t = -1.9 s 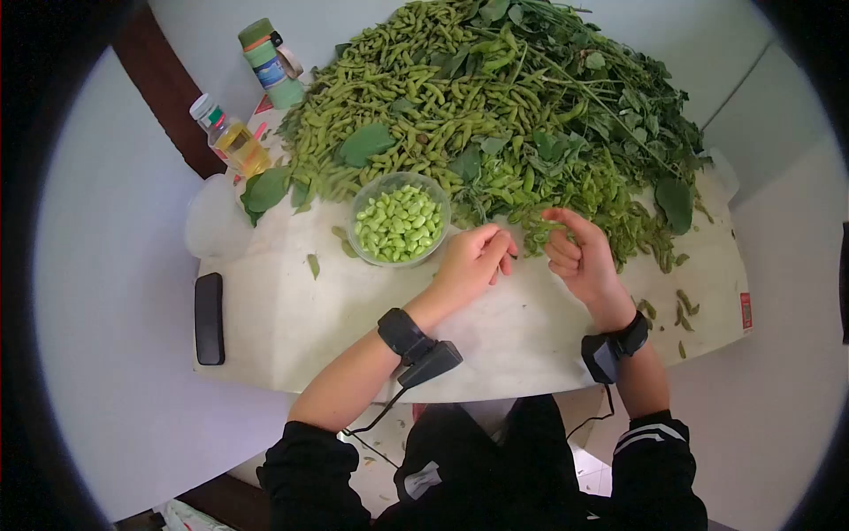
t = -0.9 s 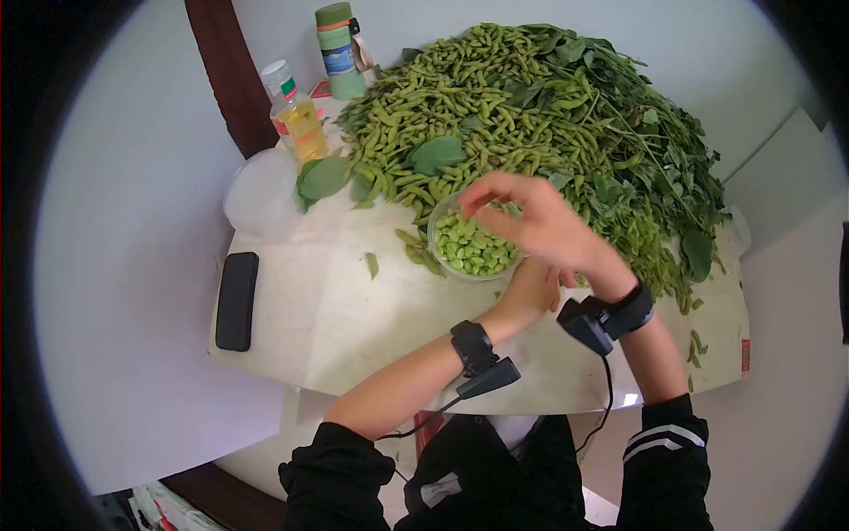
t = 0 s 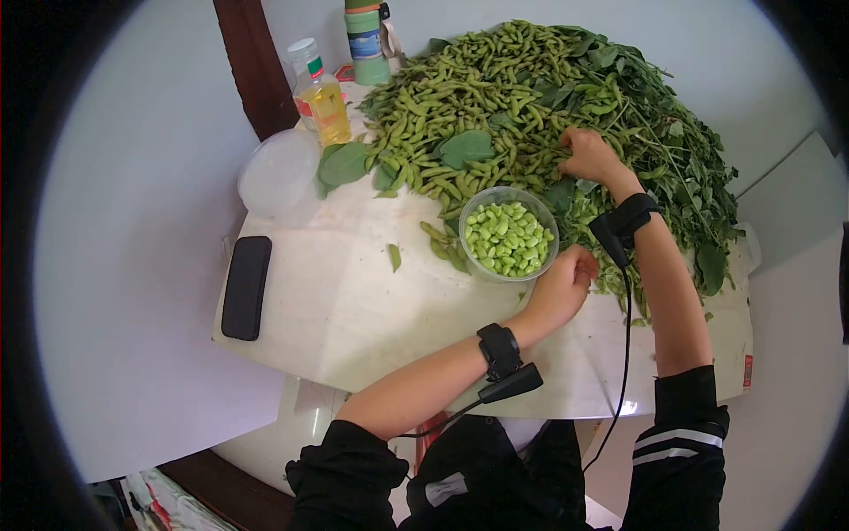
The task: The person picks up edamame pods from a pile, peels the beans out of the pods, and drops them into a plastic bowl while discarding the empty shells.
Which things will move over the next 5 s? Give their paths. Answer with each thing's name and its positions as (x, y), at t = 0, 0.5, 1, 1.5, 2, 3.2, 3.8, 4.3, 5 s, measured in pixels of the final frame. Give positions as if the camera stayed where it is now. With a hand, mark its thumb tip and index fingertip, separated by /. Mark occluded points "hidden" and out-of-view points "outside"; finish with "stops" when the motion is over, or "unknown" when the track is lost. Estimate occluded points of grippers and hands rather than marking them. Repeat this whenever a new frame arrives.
handful of edamame pods: hidden hidden hidden hidden (562, 152) (568, 158) (616, 132) (588, 153) (562, 166)
right hand: (561, 167)/(567, 146) (559, 172)/(564, 151) (563, 171)/(566, 151) (576, 138)/(578, 136) (556, 159)/(566, 148) (572, 169)/(567, 155) (625, 120)/(621, 114) (576, 133)/(574, 133) (556, 178)/(560, 160)

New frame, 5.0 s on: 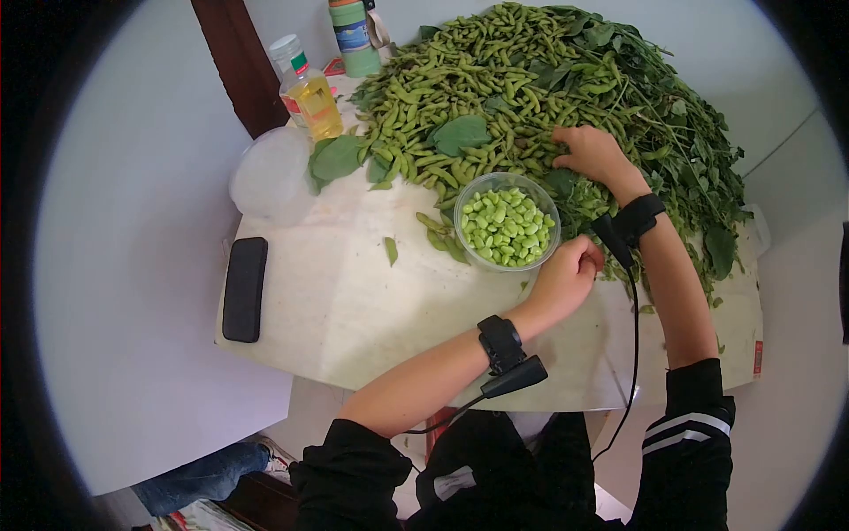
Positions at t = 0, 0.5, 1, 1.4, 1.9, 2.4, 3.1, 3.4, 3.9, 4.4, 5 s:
handful of edamame pods: (561, 149) (570, 141) (642, 299) hidden hidden hidden hidden hidden hidden hidden hidden
green edamame pod: hidden hidden hidden hidden hidden (627, 277) (619, 280) (619, 281) (616, 287) (619, 292) (622, 283)
left hand: (587, 263)/(596, 265) (587, 262)/(597, 265) (583, 253)/(591, 251) (588, 243)/(594, 249) (593, 238)/(601, 245) (619, 274)/(615, 255) (613, 287)/(622, 273) (613, 287)/(617, 276) (613, 290)/(614, 294) (615, 289)/(615, 293) (620, 280)/(615, 288)
right hand: (556, 161)/(559, 142) (567, 150)/(575, 143) (631, 281)/(633, 274) (619, 268)/(605, 276) (622, 303)/(624, 286) (636, 278)/(637, 276) (627, 282)/(623, 291) (624, 286)/(618, 297) (621, 292)/(616, 305) (622, 300)/(628, 305) (626, 286)/(627, 293)

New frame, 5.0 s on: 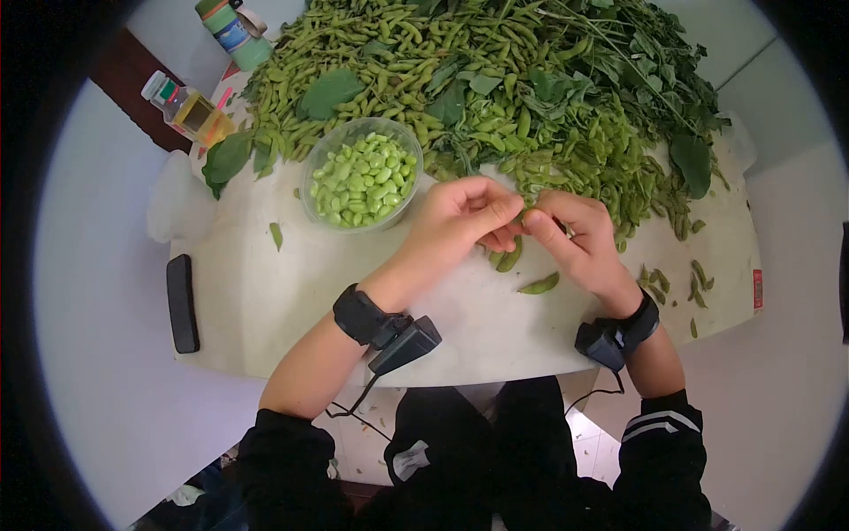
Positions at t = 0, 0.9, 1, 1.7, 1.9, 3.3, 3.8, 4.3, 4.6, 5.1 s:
green edamame pod: (524, 216) (518, 207) (518, 209) (519, 216) (513, 212) (521, 204) (525, 204) (515, 200) (516, 206) (526, 203)
left hand: (516, 214)/(518, 225) (513, 206)/(507, 208) (515, 207)/(509, 205) (507, 226)/(494, 235) (503, 219)/(494, 236) (501, 214)/(501, 232) (514, 210)/(519, 210) (514, 213)/(512, 219) (513, 221)/(510, 228) (518, 217)/(521, 222)
right hand: (528, 221)/(538, 228) (525, 222)/(527, 214) (527, 219)/(527, 213) (529, 227)/(534, 233) (549, 211)/(549, 221) (545, 188)/(523, 197) (531, 202)/(532, 202) (531, 201)/(532, 190) (522, 215)/(520, 196) (567, 170)/(547, 185)

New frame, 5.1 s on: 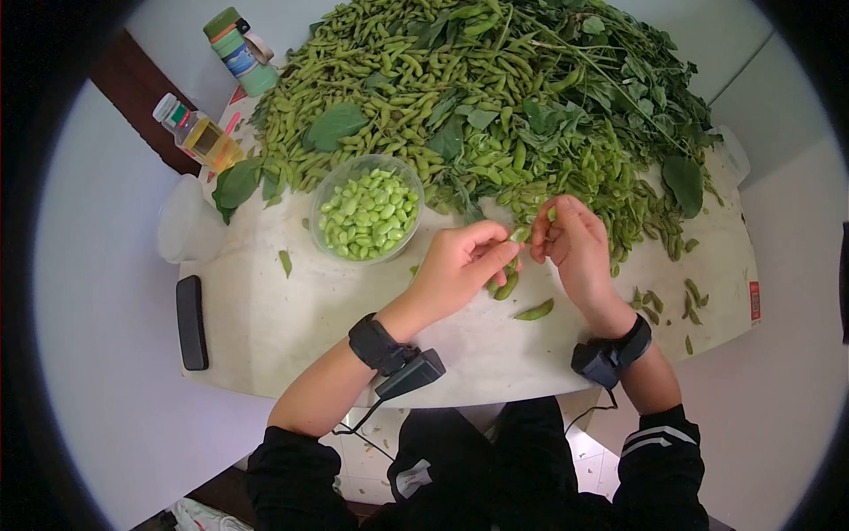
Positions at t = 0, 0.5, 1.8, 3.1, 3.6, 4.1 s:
green edamame pod: (494, 285) (494, 285) (515, 235) (511, 246) (507, 248) (485, 211)
left hand: (512, 249)/(516, 253) (506, 242)/(512, 215) (510, 231)/(505, 222) (500, 244)/(503, 238) (506, 234)/(511, 234) (495, 219)/(498, 211)
right hand: (558, 203)/(540, 217) (520, 233)/(519, 245) (520, 251)/(527, 247) (515, 258)/(519, 266) (521, 238)/(524, 258) (554, 218)/(547, 233)

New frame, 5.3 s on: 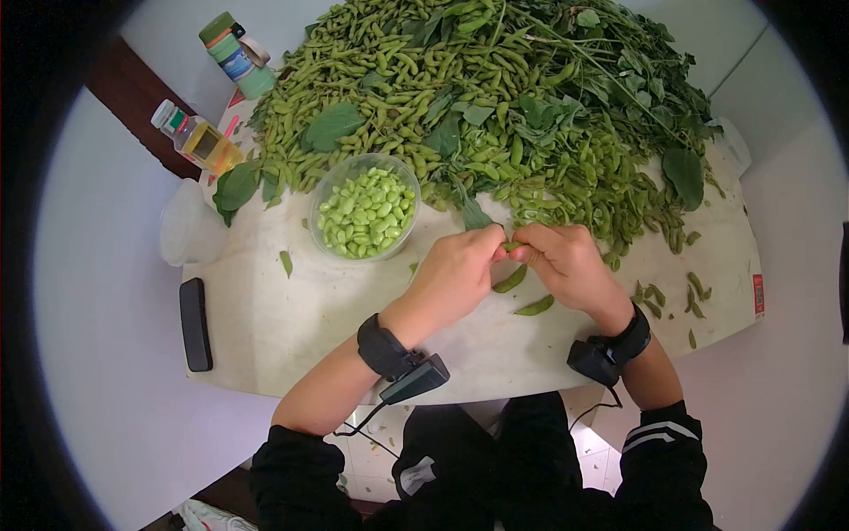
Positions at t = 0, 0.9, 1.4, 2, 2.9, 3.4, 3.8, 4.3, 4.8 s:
green edamame pod: (511, 246) (510, 235) (510, 226) (524, 241) (516, 242) (515, 235) (516, 239) (518, 238) (515, 248)
left hand: (486, 257)/(491, 251) (499, 245)/(492, 241) (498, 237)/(502, 218) (508, 251)/(505, 236) (517, 253)/(509, 230) (517, 249)/(513, 222) (515, 253)/(506, 236) (509, 242)/(501, 249) (507, 237)/(512, 251)
right hand: (518, 252)/(522, 242) (521, 234)/(520, 261) (518, 230)/(512, 257) (552, 216)/(535, 235) (526, 219)/(525, 252) (529, 219)/(527, 250) (517, 239)/(518, 257) (514, 237)/(516, 252) (528, 235)/(528, 261)

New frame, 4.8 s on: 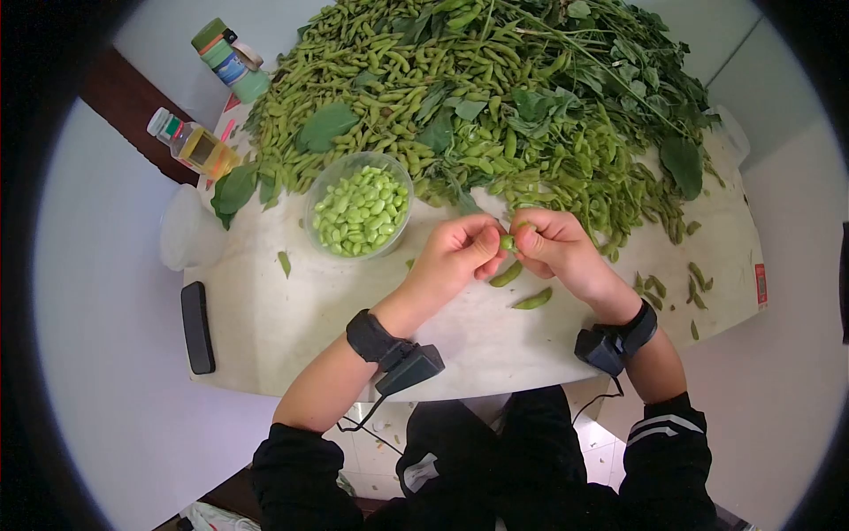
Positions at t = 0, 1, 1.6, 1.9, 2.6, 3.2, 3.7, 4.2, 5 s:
green edamame pod: (508, 242) (522, 219) (512, 240) (517, 238) (513, 223) (513, 238) (521, 244) (530, 225) hidden
left hand: (499, 231)/(507, 244) (504, 231)/(498, 230) (497, 231)/(496, 239) (497, 220)/(499, 242) (497, 238)/(494, 244) (505, 249)/(501, 255) (512, 254)/(512, 265) (511, 253)/(502, 257) (479, 214)/(489, 195)
right hand: (520, 228)/(522, 254) (516, 216)/(516, 247) (506, 242)/(505, 256) (511, 248)/(516, 247) (521, 228)/(528, 213) (521, 245)/(520, 236) (523, 246)/(519, 244) (536, 212)/(529, 225) (519, 219)/(516, 242)

